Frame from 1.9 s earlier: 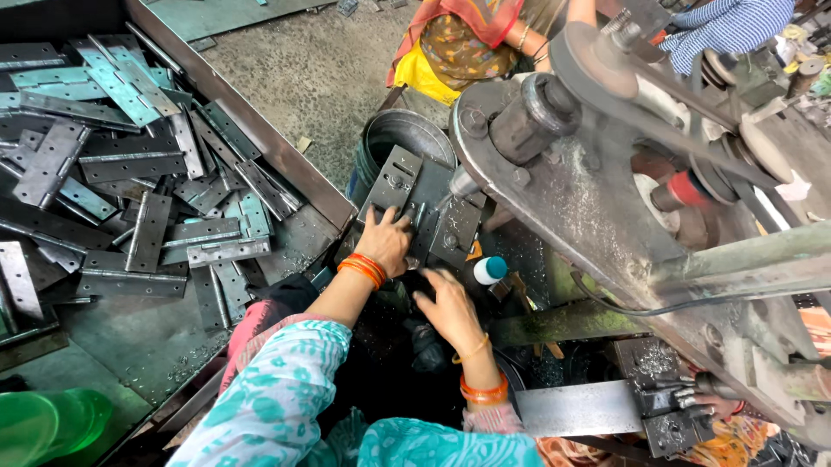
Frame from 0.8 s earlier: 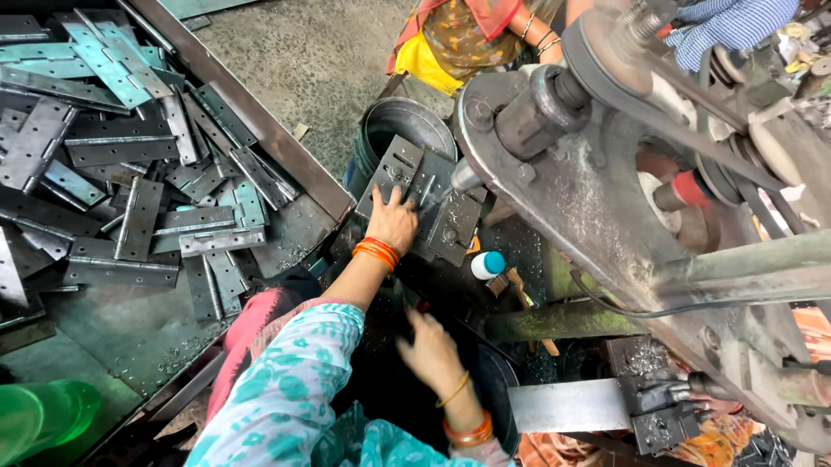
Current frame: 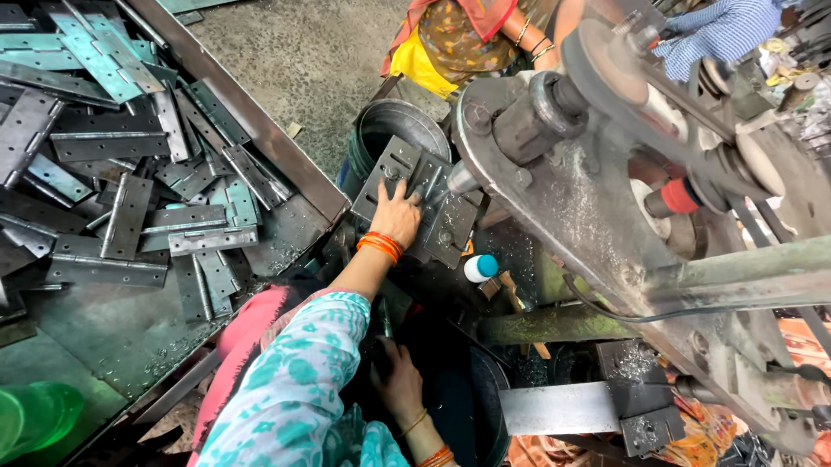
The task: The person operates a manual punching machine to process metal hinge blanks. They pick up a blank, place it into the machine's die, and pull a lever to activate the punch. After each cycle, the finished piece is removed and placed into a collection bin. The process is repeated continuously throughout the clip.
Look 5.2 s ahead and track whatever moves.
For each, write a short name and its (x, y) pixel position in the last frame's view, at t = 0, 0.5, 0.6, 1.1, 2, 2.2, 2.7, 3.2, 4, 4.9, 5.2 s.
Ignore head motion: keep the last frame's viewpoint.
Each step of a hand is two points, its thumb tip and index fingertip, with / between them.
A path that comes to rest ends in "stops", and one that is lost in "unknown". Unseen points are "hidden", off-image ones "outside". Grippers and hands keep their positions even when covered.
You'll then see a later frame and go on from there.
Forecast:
bent metal lever with black grip: (384, 324) (404, 309) (393, 320) (395, 291) (393, 278) (394, 277) (393, 276) (392, 283) (394, 293) (385, 312) (395, 300)
steel hinge with holes: (213, 239) (213, 239) (213, 239) (213, 239) (213, 239) (213, 239) (212, 234) (416, 201) (423, 197) (424, 182) (425, 184)
left hand: (413, 218)/(412, 215) (422, 217)/(416, 208) (424, 214)/(418, 206) (382, 203)/(382, 179) (237, 257)/(233, 233) (233, 260)/(226, 227) (212, 241)/(198, 214) (383, 192)/(386, 161) (395, 238)/(399, 222) (410, 220)/(409, 213) (412, 219)/(410, 215)
right hand: (374, 367)/(384, 334) (396, 344)/(405, 316) (385, 356)/(393, 325) (401, 331)/(407, 306) (398, 323)/(405, 301) (398, 322)/(405, 300) (396, 323)/(403, 302) (395, 326)/(404, 300) (391, 331)/(399, 305) (377, 351)/(385, 321) (390, 337)/(400, 310)

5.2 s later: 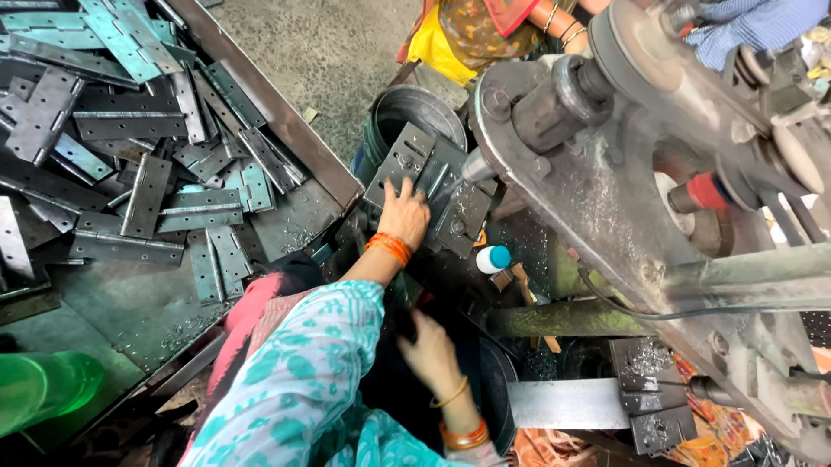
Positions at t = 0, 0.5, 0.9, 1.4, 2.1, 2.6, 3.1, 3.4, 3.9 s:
bent metal lever with black grip: (403, 298) (391, 309) (406, 294) (396, 301) (398, 284) (388, 276) (388, 276) (388, 276) (384, 287)
steel hinge with holes: (435, 183) (438, 177) (437, 171) (438, 165) (423, 205) (409, 237) (426, 221) (413, 212) (409, 205)
left hand: (421, 217)/(419, 212) (426, 216)/(420, 211) (427, 207)/(422, 198) (425, 200)/(419, 194) (406, 243)/(402, 232) (385, 227)/(388, 210) (389, 202)/(390, 177) (390, 243)/(394, 213) (388, 241)/(395, 214)
right hand: (398, 336)/(408, 309) (379, 352)/(387, 323) (398, 336)/(407, 310) (388, 342)/(397, 313) (399, 327)/(409, 303) (414, 286)/(434, 261) (436, 252)/(444, 240) (412, 261)/(415, 246) (379, 344)/(394, 313)

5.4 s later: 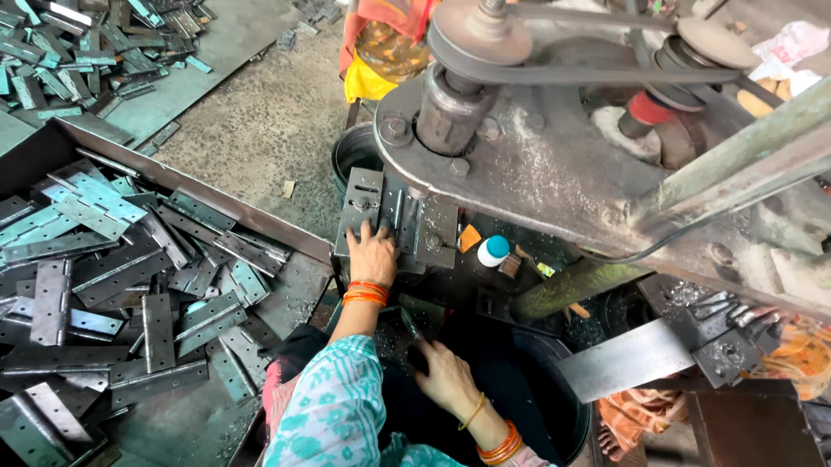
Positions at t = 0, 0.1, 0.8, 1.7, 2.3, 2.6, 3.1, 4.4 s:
bent metal lever with black grip: (408, 322) (405, 314) (405, 307) stops
left hand: (388, 248)/(388, 242) (390, 245)/(389, 239) (394, 238)/(389, 230) (305, 285)/(288, 264) (276, 353)/(259, 344) (281, 354)/(260, 344) (285, 351)/(261, 343) (259, 347)/(231, 353)
right hand: (413, 371)/(415, 337) (413, 361)/(415, 329) (415, 354)/(416, 324) (413, 346)/(415, 321) (414, 344)/(414, 321) (416, 346)/(414, 321) (419, 343)/(417, 318) (415, 348)/(417, 319)

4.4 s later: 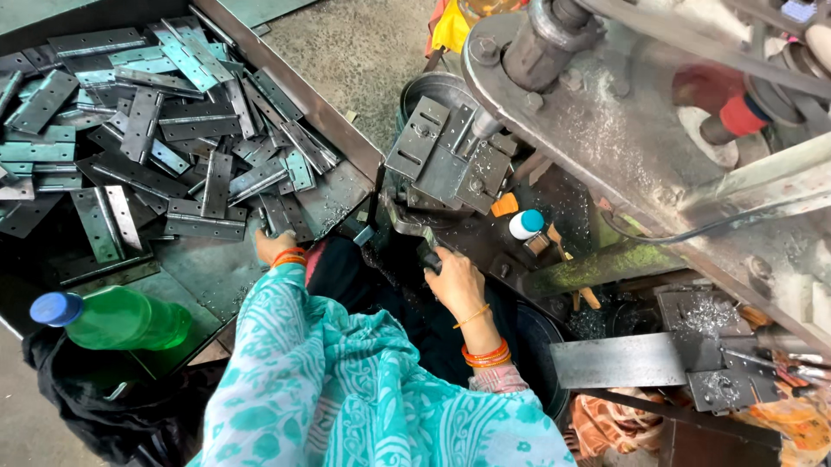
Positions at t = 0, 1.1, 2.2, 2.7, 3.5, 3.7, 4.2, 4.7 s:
dark steel hinge with holes: (283, 218) (374, 227) (383, 232) (385, 240) (388, 238) (389, 240) (390, 245) (388, 247)
left hand: (289, 230)/(264, 225) (376, 243)/(364, 225) (385, 255)/(373, 237) (386, 262)/(374, 241) (388, 263)/(377, 241) (389, 263)/(378, 242) (388, 268)/(377, 245) (383, 272)/(375, 247)

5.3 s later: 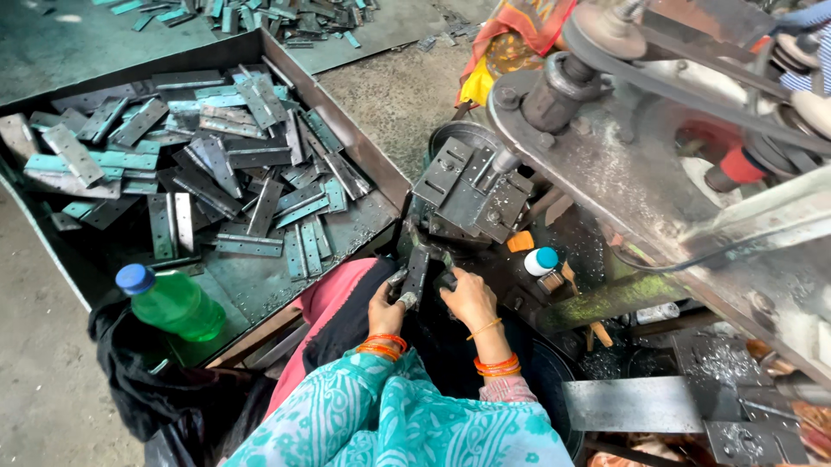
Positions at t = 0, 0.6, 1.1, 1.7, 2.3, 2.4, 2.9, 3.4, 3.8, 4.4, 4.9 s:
bent metal lever with black grip: (444, 258) (451, 267) (457, 277) (455, 277) (453, 278) (449, 290) (448, 277) (448, 286) (443, 301) (445, 286) (451, 276)
dark steel hinge with holes: (415, 275) (421, 230) (480, 213) (479, 204) (482, 195) (480, 196) (479, 191) (484, 184) (490, 177) (473, 208) (471, 209)
left hand: (404, 302)/(400, 276) (414, 255)/(408, 231) (459, 252)/(467, 233) (457, 240)/(466, 227) (463, 224)/(461, 216) (464, 221)/(463, 214) (467, 218)/(465, 213) (468, 216)/(468, 207) (475, 206)/(474, 199) (456, 242)/(453, 240) (450, 240)/(456, 228)
right hand: (442, 290)/(453, 270) (445, 300)/(456, 279) (447, 302)/(460, 285) (442, 321)/(460, 289) (446, 316)/(459, 290) (436, 329)/(449, 300) (446, 310)/(458, 289) (442, 321)/(453, 294) (427, 332)/(439, 308) (444, 304)/(456, 286) (449, 299)/(462, 280)

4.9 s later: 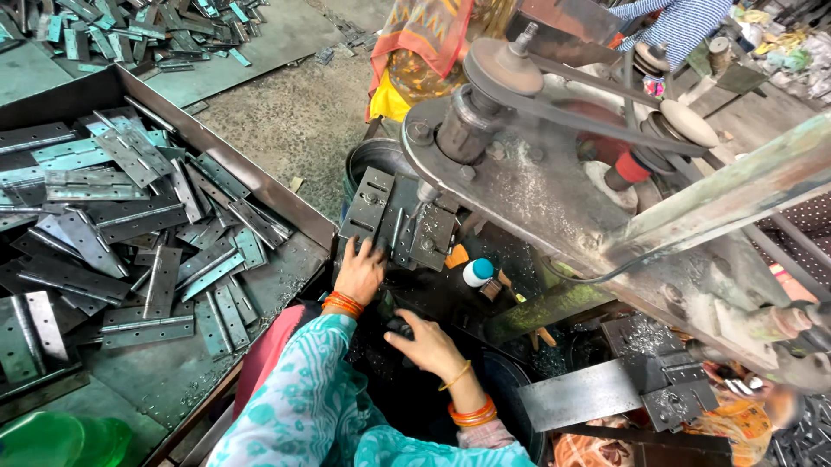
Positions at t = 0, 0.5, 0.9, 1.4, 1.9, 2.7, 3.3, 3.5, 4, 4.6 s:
bent metal lever with black grip: (388, 307) (393, 310) (393, 310) (389, 306) (386, 309) (387, 325) (388, 324) (388, 318) (389, 328) (373, 305)
dark steel hinge with holes: (395, 231) (407, 253) (404, 245) (399, 226) (397, 221) (408, 201) (408, 195) (408, 193) (410, 187) hidden
left hand: (380, 268)/(383, 253) (378, 246)/(374, 235) (371, 245)/(369, 217) (384, 261)/(385, 253) (384, 251)/(384, 244) (399, 233)/(397, 225) (400, 223)/(397, 215) (401, 224)/(397, 217) (399, 221)/(397, 213) (248, 318)/(223, 299)
right hand: (390, 333)/(400, 308) (432, 277)/(436, 265) (423, 271)/(426, 256) (388, 348)/(394, 316) (389, 355)/(393, 326) (378, 365)/(386, 338) (381, 358)/(389, 332) (385, 354)/(392, 326) (378, 370)/(384, 342) (381, 347)/(385, 323)

